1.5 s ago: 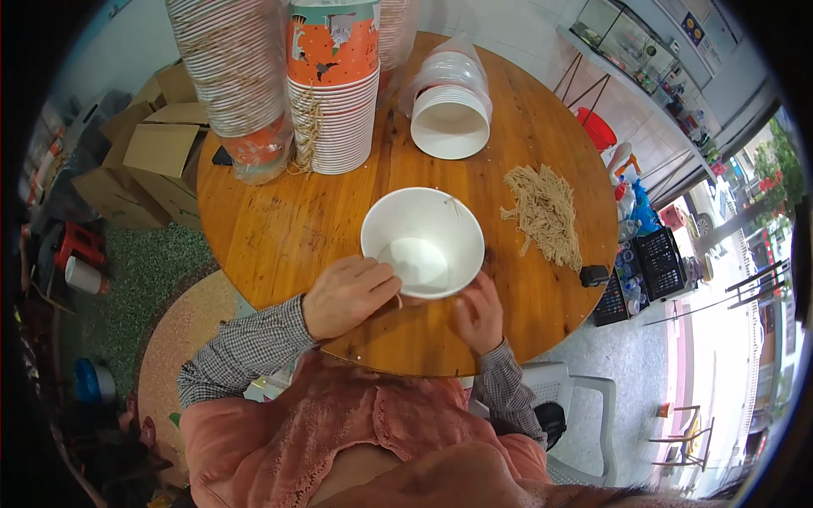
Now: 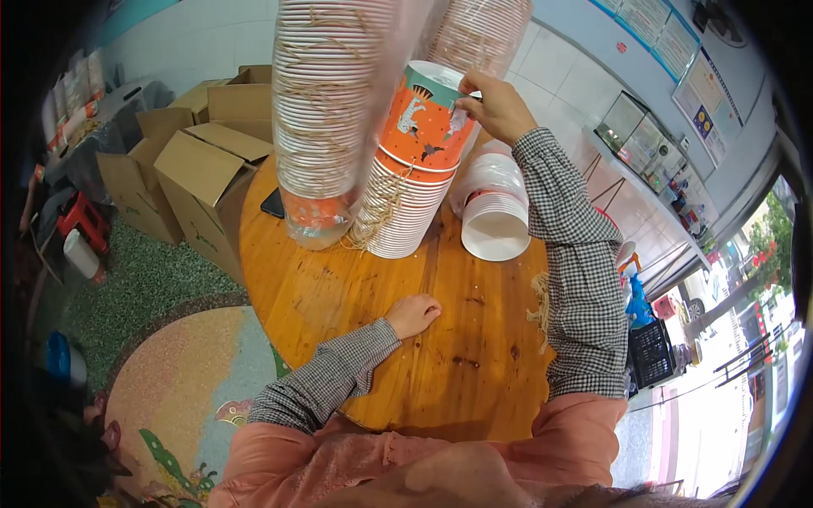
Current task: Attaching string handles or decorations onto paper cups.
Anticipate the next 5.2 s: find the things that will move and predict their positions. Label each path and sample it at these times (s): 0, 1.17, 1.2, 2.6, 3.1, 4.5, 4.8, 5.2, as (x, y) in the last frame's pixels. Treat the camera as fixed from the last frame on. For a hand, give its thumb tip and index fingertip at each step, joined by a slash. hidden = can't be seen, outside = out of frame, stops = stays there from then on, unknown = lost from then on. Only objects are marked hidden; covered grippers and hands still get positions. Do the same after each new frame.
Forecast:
orange and teal printed paper cup: (429, 117) (420, 131) stops
orange and teal printed paper cup: (495, 235) (483, 232) (484, 232) (475, 253) (466, 248) (449, 279) (459, 282) (459, 282)
piece of tan twine: hidden hidden hidden hidden hidden (509, 324) (496, 333) (471, 333)
left hand: (440, 311)/(437, 308) (436, 272)/(434, 269) (439, 267)/(438, 262) (440, 254)/(438, 245) (435, 254)/(438, 236) (408, 281)/(406, 268) (426, 299)/(423, 299) (462, 329)/(454, 342)
right hand: (459, 102)/(466, 91) (510, 241)/(518, 249) (509, 243)/(518, 250) (525, 268)/(503, 254) (514, 263)/(500, 253) (513, 320)/(510, 324) (481, 335)/(480, 337) (473, 337)/(475, 337)

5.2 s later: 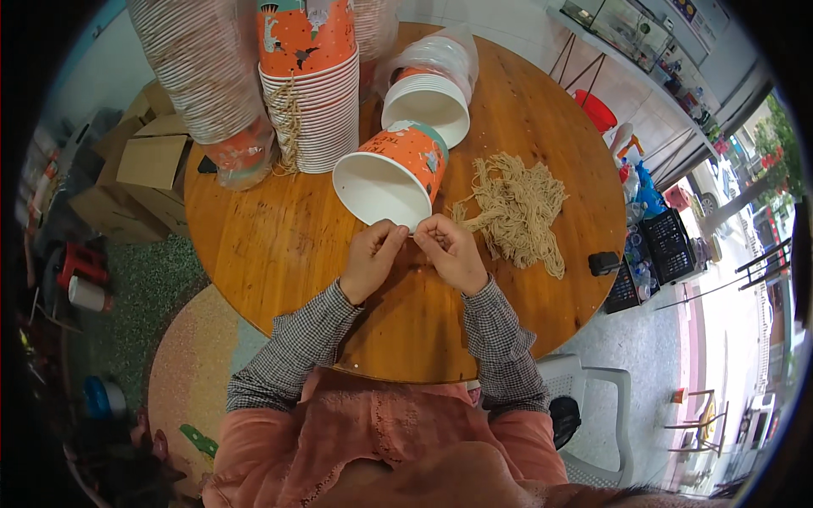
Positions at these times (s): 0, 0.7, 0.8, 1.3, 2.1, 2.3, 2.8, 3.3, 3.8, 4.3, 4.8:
orange and teal printed paper cup: (391, 177) (391, 177) (392, 175) (391, 168) (419, 173) (430, 178) (386, 175) stops
piece of tan twine: (417, 232) (422, 227) (427, 227) (442, 230) (456, 209) (452, 210) (446, 214) (448, 217) (456, 215) (454, 216) (438, 215)
left hand: (404, 230)/(401, 247) (415, 229)/(412, 225) (420, 230)/(415, 214) (408, 212)/(400, 187) (392, 203)/(394, 199) (397, 207)/(399, 201) (395, 210)/(403, 199) (403, 205)/(413, 198) (397, 201)/(411, 188) (403, 202)/(412, 190) (412, 204)/(414, 197)
right hand: (419, 237)/(421, 236) (428, 230)/(430, 231) (436, 225)/(435, 225) (458, 204)/(452, 206) (439, 213)/(443, 210) (433, 217)/(437, 212) (418, 234)/(421, 228) (410, 241)/(413, 234) (415, 236)/(419, 226) (413, 239)/(418, 232) (430, 216)/(429, 216)

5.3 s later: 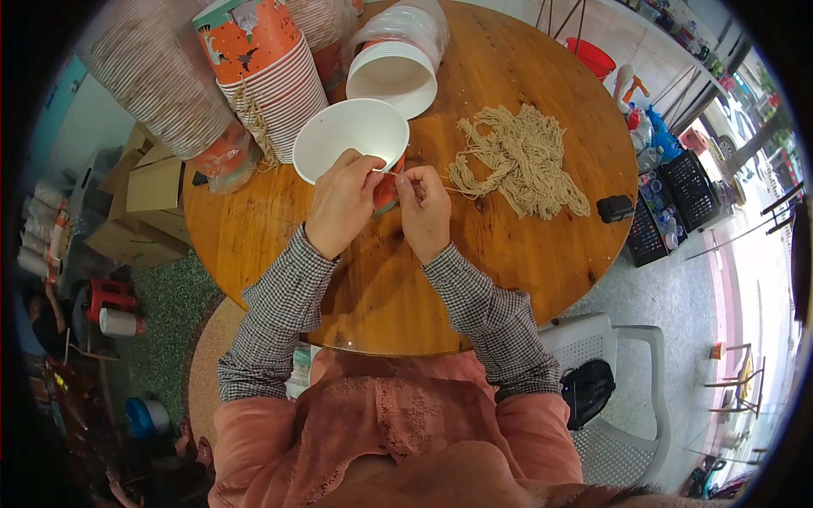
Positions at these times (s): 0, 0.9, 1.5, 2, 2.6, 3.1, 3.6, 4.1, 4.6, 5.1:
orange and teal printed paper cup: (353, 149) (355, 149) (334, 148) (346, 155) (341, 155) (314, 171) (334, 164) stops
piece of tan twine: (413, 178) (409, 177) (410, 190) (392, 252) (374, 265) (375, 228) (366, 205) (376, 196) (387, 178) (385, 167)
left hand: (377, 172)/(379, 164) (378, 175)/(373, 175) (355, 176)/(351, 174) (351, 175)/(348, 174) (368, 177)/(369, 178) (333, 166)/(333, 163) (352, 178)/(355, 178) (363, 181)/(374, 182) (374, 171)/(380, 176) (360, 147)/(372, 153)
right hand: (401, 179)/(403, 180) (422, 177)/(429, 171) (444, 205)/(427, 196) (390, 202)/(396, 187) (338, 225)/(339, 212) (370, 198)/(371, 202) (361, 180)/(360, 171) (370, 160)/(366, 154) (379, 144)/(375, 137) (390, 154)/(382, 141)

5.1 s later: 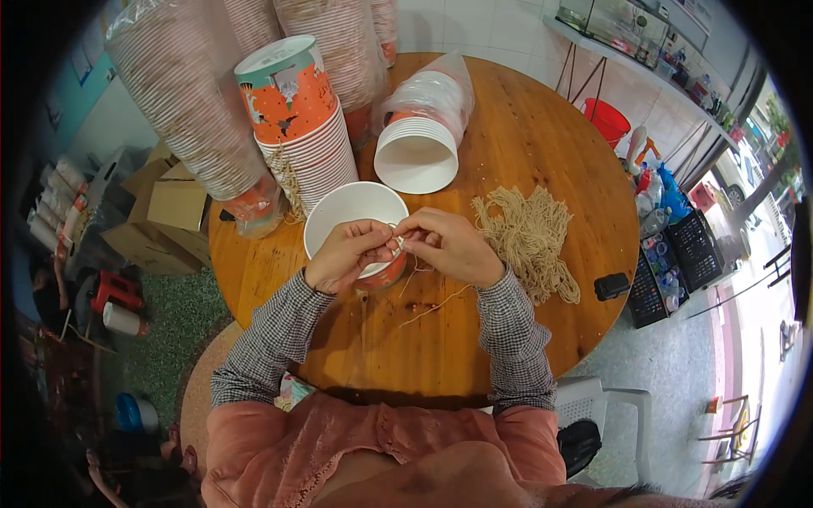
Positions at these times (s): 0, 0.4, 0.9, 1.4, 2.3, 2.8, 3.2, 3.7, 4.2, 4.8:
orange and teal printed paper cup: (358, 231) (358, 231) (358, 231) (358, 231) (358, 231) (358, 231) (358, 231) (358, 231) (340, 242) (340, 239)
piece of tan twine: (405, 251) (401, 251) (408, 256) (405, 259) (391, 257) (387, 250) (390, 251) (390, 251) (397, 261) (391, 251)
left hand: (385, 228)/(395, 235) (382, 224)/(390, 234) (390, 245)/(391, 247) (389, 237)/(392, 242) (380, 228)/(386, 231) (378, 229)/(381, 230) (383, 239)/(385, 236) (378, 227)/(387, 234) (381, 234)/(386, 239) (373, 259)/(374, 255)
right hand: (411, 242)/(405, 229) (402, 242)/(399, 234) (417, 228)/(419, 223) (401, 252)/(400, 244) (390, 236)/(388, 238) (389, 241)/(392, 242) (394, 238)/(395, 238) (394, 239)/(397, 235) (394, 236)/(399, 236) (401, 229)/(410, 236)

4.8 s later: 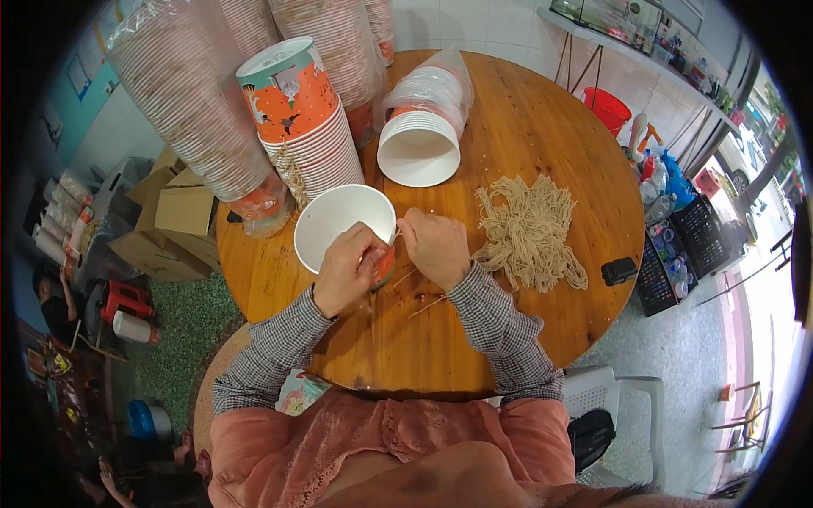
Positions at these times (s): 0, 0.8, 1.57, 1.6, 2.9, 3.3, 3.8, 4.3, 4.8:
orange and teal printed paper cup: (346, 234) (351, 232) (365, 251) (365, 251) (365, 251) (365, 251) (375, 253) (406, 407) (401, 430)
piece of tan twine: (396, 241) (413, 234) (446, 318) (441, 327) (409, 384) (425, 358) (432, 340) (395, 479) (377, 487)
left hand: (379, 250)/(380, 246) (404, 250)/(399, 248) (395, 336)/(388, 310) (405, 345)/(399, 317) (387, 418)/(386, 415) (360, 313)/(355, 294) (359, 300)/(357, 291) (363, 464)/(362, 460) (361, 461)/(367, 456)
right hand: (405, 220)/(415, 227) (419, 194)/(417, 192) (509, 272)/(494, 259) (492, 286)/(478, 275) (404, 418)/(404, 409) (453, 372)/(451, 368) (495, 353)/(489, 347) (515, 429)/(511, 421) (440, 457)/(435, 452)

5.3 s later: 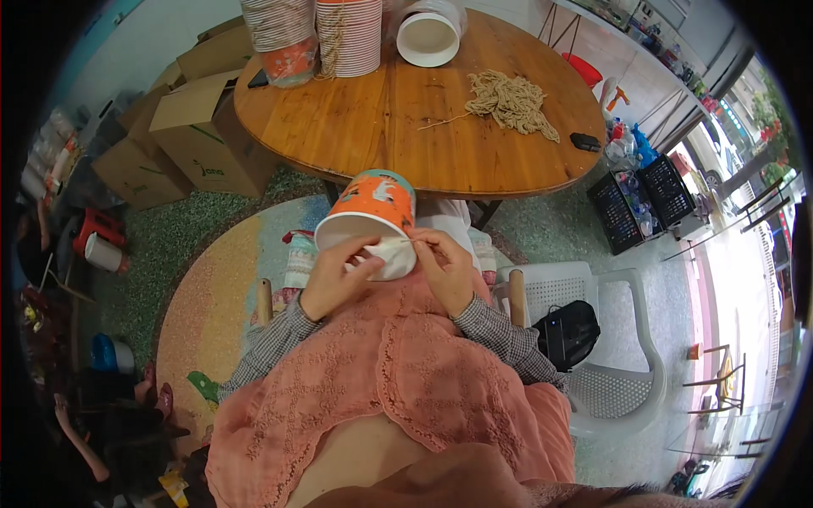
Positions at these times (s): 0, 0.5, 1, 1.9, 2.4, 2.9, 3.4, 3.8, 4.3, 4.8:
orange and teal printed paper cup: (371, 221) (368, 214) (375, 217) (378, 226) (394, 231) (387, 224) (404, 229) (417, 230) (411, 231) (410, 229)
piece of tan twine: (404, 240) (405, 240) (402, 240) (413, 244) (439, 264) (429, 258) (447, 230) (437, 246) (443, 241) (435, 234)
left hand: (381, 262)/(376, 235) (404, 257)/(395, 241) (401, 272)/(390, 264) (407, 253)/(401, 227) (431, 268)/(432, 262) (430, 249)/(433, 240) (439, 214)/(444, 217) (437, 226)/(442, 225) (436, 236)/(443, 221) (427, 234)/(441, 215)
right hand: (422, 244)/(418, 236) (421, 238)/(416, 231) (420, 245)/(418, 235) (425, 246)/(424, 235) (448, 265)/(452, 252) (442, 267)/(446, 247) (437, 256)/(443, 243) (440, 273)/(437, 258) (455, 254)/(449, 237) (438, 246)/(439, 229)

